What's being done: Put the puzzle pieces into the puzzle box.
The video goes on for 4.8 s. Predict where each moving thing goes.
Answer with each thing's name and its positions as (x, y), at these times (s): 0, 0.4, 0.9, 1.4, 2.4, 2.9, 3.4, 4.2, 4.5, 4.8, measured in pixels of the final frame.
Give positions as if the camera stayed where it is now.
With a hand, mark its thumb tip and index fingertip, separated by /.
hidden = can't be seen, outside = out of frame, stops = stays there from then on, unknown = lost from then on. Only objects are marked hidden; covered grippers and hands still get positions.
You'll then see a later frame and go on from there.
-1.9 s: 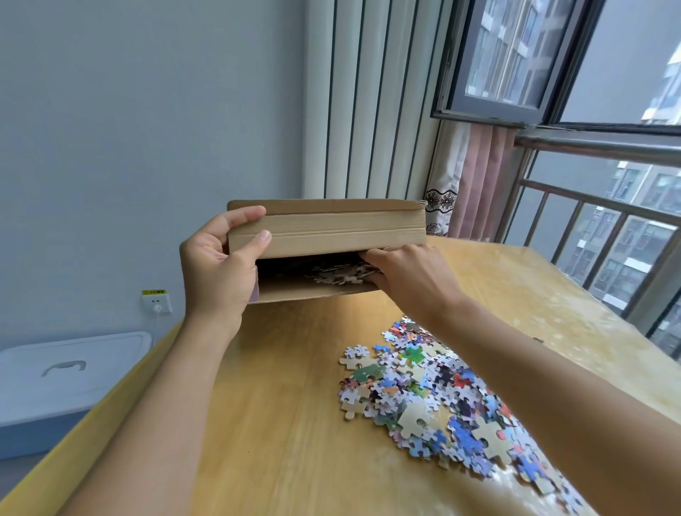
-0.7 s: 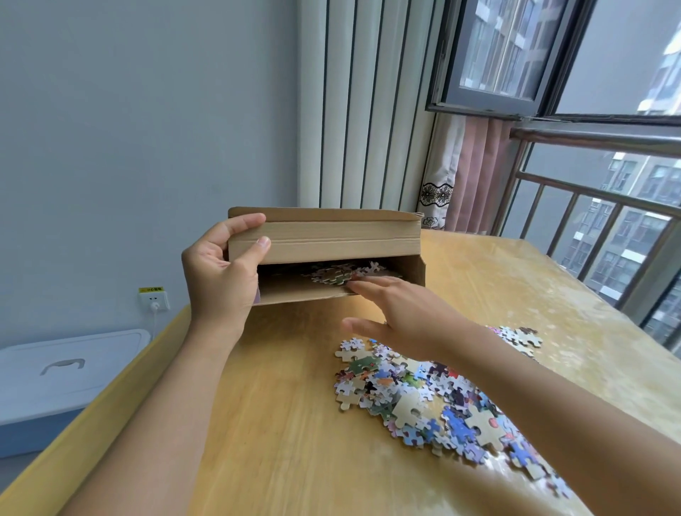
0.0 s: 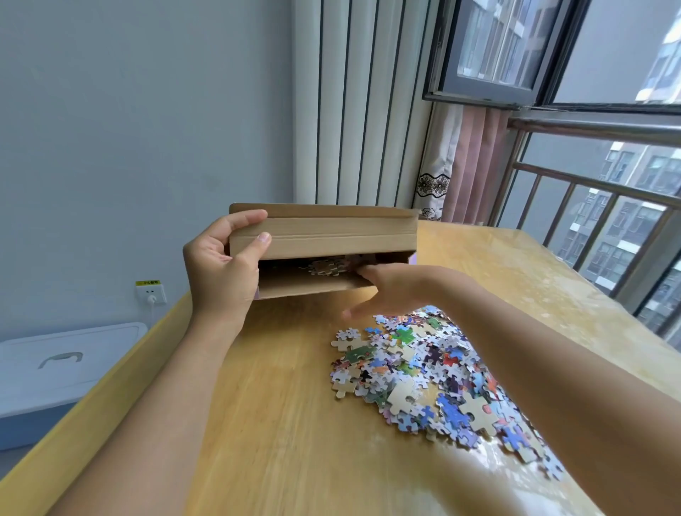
cardboard puzzle box: (323, 248) (321, 248) (324, 255) (329, 261) (329, 260) (327, 256) (325, 256) (319, 237) stops
pile of puzzle pieces: (431, 378) (431, 378) (457, 386) (462, 380) (456, 372) (452, 376) stops
handful of puzzle pieces: hidden hidden hidden hidden (408, 368) (413, 337) (411, 335) (344, 258) stops
left hand: (265, 230)/(264, 212) (261, 232)/(259, 213) (266, 238)/(265, 221) (273, 245)/(273, 228) (275, 242)/(275, 227) (268, 239)/(268, 223) (267, 240)/(265, 223) (260, 218)/(258, 198) (257, 215)/(250, 193) (257, 217)/(250, 195)
right hand: (340, 311)/(359, 281) (331, 369)/(326, 326) (388, 365)/(379, 340) (405, 395)/(385, 343) (428, 383)/(380, 347) (426, 344)/(395, 309) (425, 344)/(420, 327) (372, 263)/(366, 255) (374, 258)/(374, 248) (362, 264)/(380, 260)

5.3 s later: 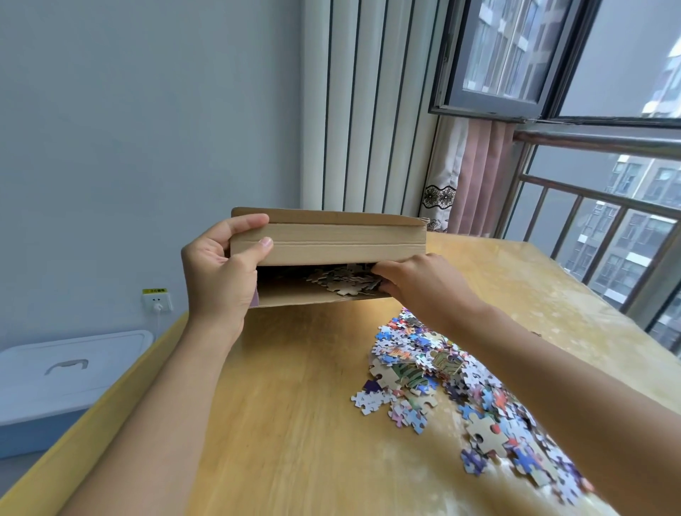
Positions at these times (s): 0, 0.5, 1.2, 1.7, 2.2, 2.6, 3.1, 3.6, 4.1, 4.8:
pile of puzzle pieces: (460, 394) (460, 394) (460, 394) (460, 394) (469, 397) (470, 399) (483, 398) (474, 395) stops
handful of puzzle pieces: hidden hidden hidden hidden hidden hidden hidden (400, 352) (391, 285) (362, 279)
left hand: (269, 235)/(266, 216) (269, 237)/(266, 217) (271, 236)/(268, 216) (273, 245)/(268, 225) (277, 250)/(275, 233) (277, 249)/(274, 232) (280, 250)/(275, 230) (281, 249)/(275, 230) (269, 240)/(264, 219) (258, 236)/(253, 216)
right hand: (381, 280)/(383, 277) (363, 315)/(360, 282) (373, 317)/(403, 308) (392, 379)/(377, 330) (426, 391)/(387, 340) (427, 379)/(383, 348) (381, 406)/(391, 337) (404, 352)/(415, 356) (402, 291)/(391, 280) (393, 288)/(388, 293)

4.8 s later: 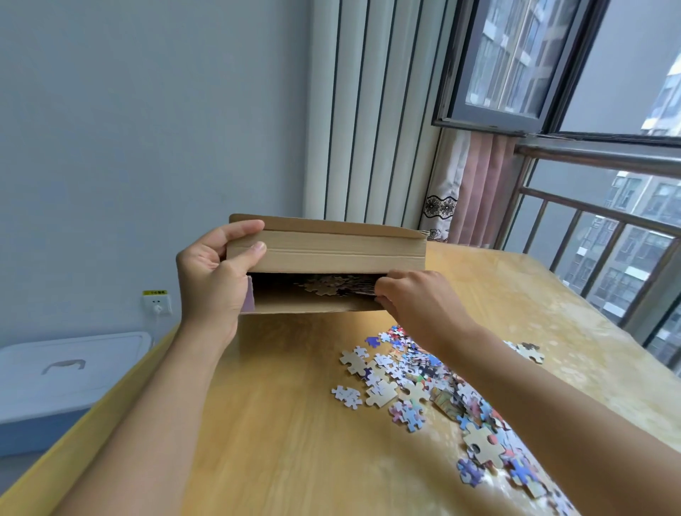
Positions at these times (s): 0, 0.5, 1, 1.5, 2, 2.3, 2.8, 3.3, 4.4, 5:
cardboard puzzle box: (328, 266) (331, 268) (331, 274) (331, 278) (338, 282) (337, 283) (337, 282) (336, 282) (339, 272) (337, 271)
pile of puzzle pieces: (452, 402) (452, 402) (474, 408) (475, 408) (473, 404) (465, 402) (456, 410) stops
handful of puzzle pieces: hidden hidden hidden hidden hidden (504, 395) (493, 376) (506, 341) (372, 293) (377, 296)
left hand: (263, 242)/(259, 222) (268, 247)/(266, 228) (269, 253)/(265, 234) (272, 255)/(269, 240) (278, 258)/(282, 245) (280, 258)/(281, 246) (278, 258)/(277, 245) (276, 258)/(276, 244) (275, 249)/(277, 234) (274, 248)/(275, 232)
right hand: (393, 296)/(389, 302) (322, 395)/(312, 352) (435, 338)/(417, 337) (402, 348)/(390, 330) (535, 482)/(496, 346) (490, 452)/(468, 334) (490, 398)/(478, 360) (490, 364)/(485, 338) (403, 300)/(389, 302) (375, 316)/(379, 293)

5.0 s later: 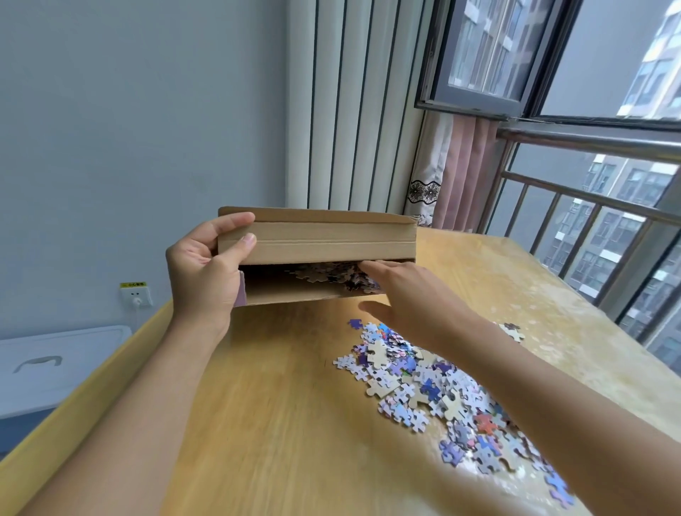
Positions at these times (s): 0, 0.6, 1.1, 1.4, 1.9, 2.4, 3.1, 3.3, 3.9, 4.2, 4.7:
cardboard puzzle box: (318, 255) (319, 256) (321, 257) (320, 258) (320, 258) (325, 261) (325, 266) (325, 265) (339, 218) (346, 198) (337, 184)
pile of puzzle pieces: (439, 394) (439, 394) (439, 394) (439, 394) (439, 394) (454, 388) (456, 392) stops
handful of puzzle pieces: (360, 280) (349, 275) (327, 270) (317, 270) (317, 272) hidden hidden hidden hidden hidden hidden
handful of puzzle pieces: hidden hidden hidden hidden hidden hidden (443, 353) (439, 347) (441, 271) (408, 194) (389, 201)
left hand: (252, 232)/(251, 215) (254, 233)/(251, 216) (256, 235)/(255, 216) (257, 235)/(255, 218) (255, 235)/(254, 218) (261, 237)/(260, 221) (265, 242)/(262, 225) (261, 242)/(260, 226) (273, 194)/(276, 172) (278, 173)/(283, 147) (275, 159)/(275, 132)
right hand: (358, 301)/(362, 277) (352, 324)/(358, 266) (335, 322)/(341, 289) (339, 316)/(320, 274) (333, 282)/(329, 281) (456, 308)/(477, 306) (435, 391)/(416, 330) (432, 374)/(420, 336) (429, 291)/(408, 241) (400, 208)/(380, 180) (387, 208)/(364, 183)

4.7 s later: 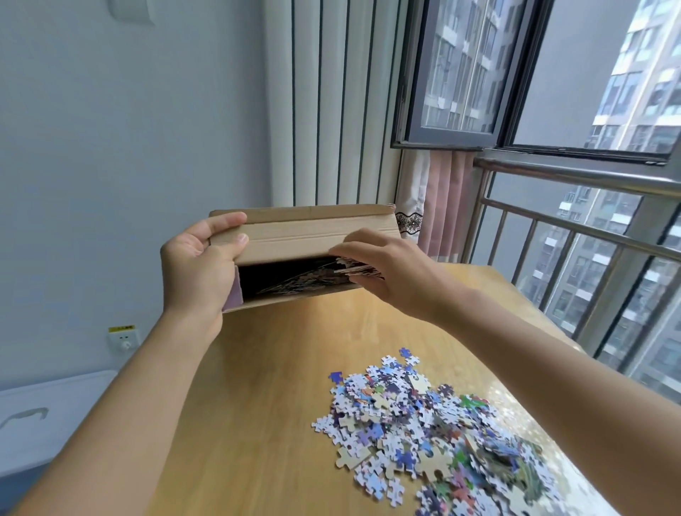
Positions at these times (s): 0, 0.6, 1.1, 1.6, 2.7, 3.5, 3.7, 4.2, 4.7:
cardboard puzzle box: (306, 254) (308, 260) (307, 259) (305, 261) (303, 289) (289, 318) (291, 320) (285, 325) (299, 338)
handful of puzzle pieces: (356, 267) (354, 277) (335, 287) hidden hidden hidden hidden hidden hidden
left hand: (246, 236)/(244, 213) (247, 240)/(244, 217) (246, 238)/(243, 216) (245, 241)/(241, 220) (236, 271)/(238, 252) (220, 307)/(221, 293) (226, 314)/(227, 301) (221, 333)/(224, 321) (239, 336)/(244, 328)
right hand: (356, 273)/(332, 251) (354, 287)/(356, 264) (360, 281)/(363, 273) (382, 275)/(354, 272) (357, 305)/(370, 326) (347, 390)/(332, 357) (307, 400)/(318, 359) (391, 419)/(389, 370) outside/(466, 415)

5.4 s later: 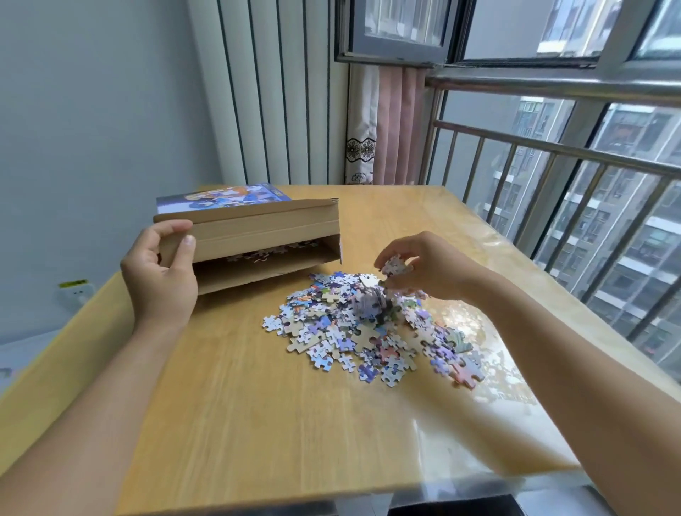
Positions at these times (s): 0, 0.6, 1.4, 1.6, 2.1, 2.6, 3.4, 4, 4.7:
cardboard puzzle box: (247, 236) (248, 175) (247, 159) (250, 165) (220, 233) (196, 249) (202, 245) (211, 208) (224, 161)
handful of puzzle pieces: (396, 267) (297, 178) (281, 189) (278, 197) hidden hidden hidden hidden hidden
handful of puzzle pieces: hidden hidden hidden hidden hidden hidden (371, 307) (375, 283) (312, 141)
left hand: (189, 238)/(191, 224) (174, 154)/(175, 136) (175, 134)/(179, 118) (177, 143)/(181, 124) (139, 232)/(139, 219) (129, 274)/(111, 267) (221, 299)/(205, 289) (178, 192)/(190, 198) (202, 119)/(204, 134)
right hand: (388, 285)/(378, 268) (299, 190)/(276, 174) (283, 186)/(276, 182) (279, 194)/(291, 195) (366, 223)/(344, 228) (322, 290)/(313, 291) (367, 338)/(342, 286) (376, 300)/(360, 278) (308, 151)/(293, 120)

